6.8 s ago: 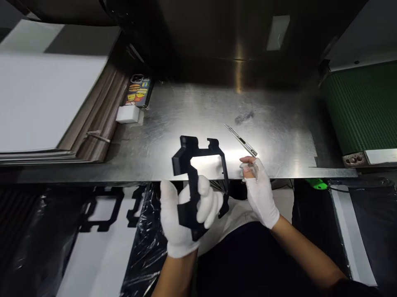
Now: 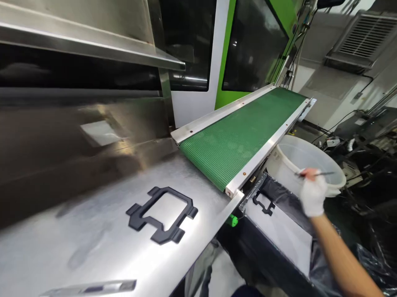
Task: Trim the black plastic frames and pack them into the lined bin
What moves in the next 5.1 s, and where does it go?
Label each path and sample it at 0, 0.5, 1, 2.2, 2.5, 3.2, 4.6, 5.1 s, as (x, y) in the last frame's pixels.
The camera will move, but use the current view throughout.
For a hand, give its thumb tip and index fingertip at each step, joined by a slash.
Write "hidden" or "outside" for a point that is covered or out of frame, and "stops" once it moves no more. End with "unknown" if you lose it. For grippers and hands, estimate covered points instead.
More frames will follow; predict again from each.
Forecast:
utility knife: (93, 288) (93, 288) hidden outside outside outside outside outside
right hand: (306, 171)/(289, 170) (157, 280)/(158, 291) unknown

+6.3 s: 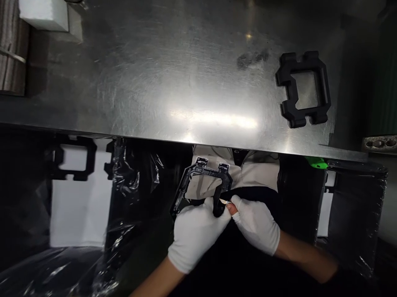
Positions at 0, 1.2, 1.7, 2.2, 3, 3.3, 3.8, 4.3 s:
black plastic frame: (201, 190) (201, 181) (202, 180) (210, 185) (212, 184) (208, 185) (204, 187) (203, 187)
utility knife: (227, 204) (223, 192) (227, 192) (225, 202) (223, 200) (232, 195) (228, 205) (232, 199)
left hand: (226, 204)/(209, 212) (220, 198)/(207, 205) (222, 197)/(208, 206) (225, 207)/(221, 212) (228, 204)/(225, 209) (227, 204)/(221, 207) (222, 204)/(212, 208) (226, 203)/(213, 208)
right hand: (228, 205)/(233, 211) (220, 193)/(220, 197) (224, 194)/(223, 196) (225, 203)/(229, 209) (226, 200)/(228, 206) (234, 196)/(239, 207) (230, 206)/(236, 211) (233, 201)/(238, 209)

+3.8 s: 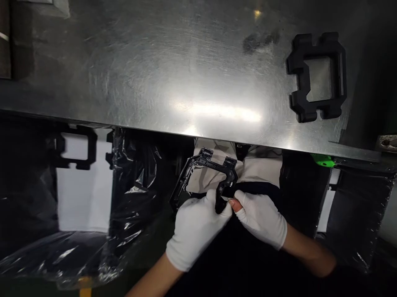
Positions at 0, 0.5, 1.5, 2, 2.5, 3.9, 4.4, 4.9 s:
black plastic frame: (205, 181) (204, 181) (187, 200) (179, 64) (202, 58) (126, 85) (171, 75) (178, 79)
utility knife: (228, 200) (233, 194) (252, 187) (238, 106) (212, 113) (244, 87) (207, 128) (219, 106)
left hand: (223, 199)/(212, 202) (226, 198)/(213, 203) (177, 232)/(185, 233) (170, 58)/(200, 94) (185, 89)/(205, 106) (42, 83)/(123, 105) (159, 81)/(185, 109) (164, 85)/(189, 109)
right hand: (231, 201)/(236, 206) (234, 197)/(239, 204) (251, 192)/(257, 203) (241, 115)/(241, 112) (224, 116)/(225, 116) (250, 94)/(254, 90) (217, 130)/(220, 131) (227, 110)/(228, 112)

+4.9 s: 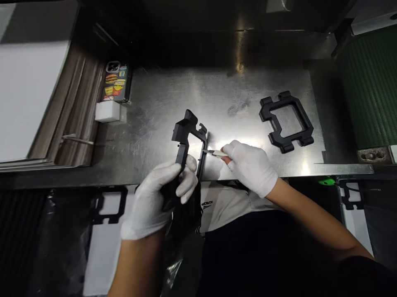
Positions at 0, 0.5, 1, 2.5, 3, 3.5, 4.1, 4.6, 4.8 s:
black plastic frame: (188, 157) (175, 161) (180, 182) (143, 240) (109, 262) outside (87, 222) (86, 229) (83, 233)
utility knife: (218, 153) (230, 144) (242, 142) stops
white sponge block: (108, 111) (108, 111) (108, 111) (108, 111) (108, 111) (132, 136) (120, 166) (112, 201) (109, 203)
left hand: (181, 164)/(195, 171) (150, 166)/(178, 169) (152, 191)/(169, 194) (132, 211)/(127, 210) unknown
right hand: (223, 158)/(226, 157) (236, 148)/(236, 146) (206, 151)/(196, 170) (219, 182)/(221, 180) (153, 157)/(164, 162) (128, 147)/(119, 142) (107, 203)/(75, 193) (104, 215)/(71, 207) (95, 212)/(61, 207)

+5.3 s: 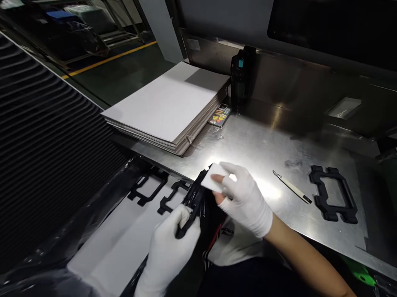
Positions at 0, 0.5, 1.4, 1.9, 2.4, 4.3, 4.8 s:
black plastic frame: (194, 200) (191, 202) (134, 221) (134, 260) (132, 268) (140, 261) (140, 261)
black plastic frame: (333, 194) (333, 194) (333, 194) (333, 194) (333, 194) (209, 252) (237, 244)
utility knife: (292, 187) (292, 187) (292, 187) (292, 187) (292, 187) (283, 186) (286, 259)
white sponge block: (215, 178) (202, 194) (217, 187) (254, 194) (230, 173) (214, 135) (214, 135)
left hand: (193, 221)/(182, 233) (188, 224)/(175, 240) (123, 235)/(116, 238) (133, 244)/(128, 236) (126, 265)/(136, 244) (229, 276)/(224, 272) (266, 272)/(257, 267)
right hand: (211, 204)/(204, 192) (200, 217)/(194, 205) (217, 199)/(213, 188) (253, 203)/(255, 189) (230, 174)/(232, 166) (291, 191)/(291, 190) (291, 260)/(287, 272)

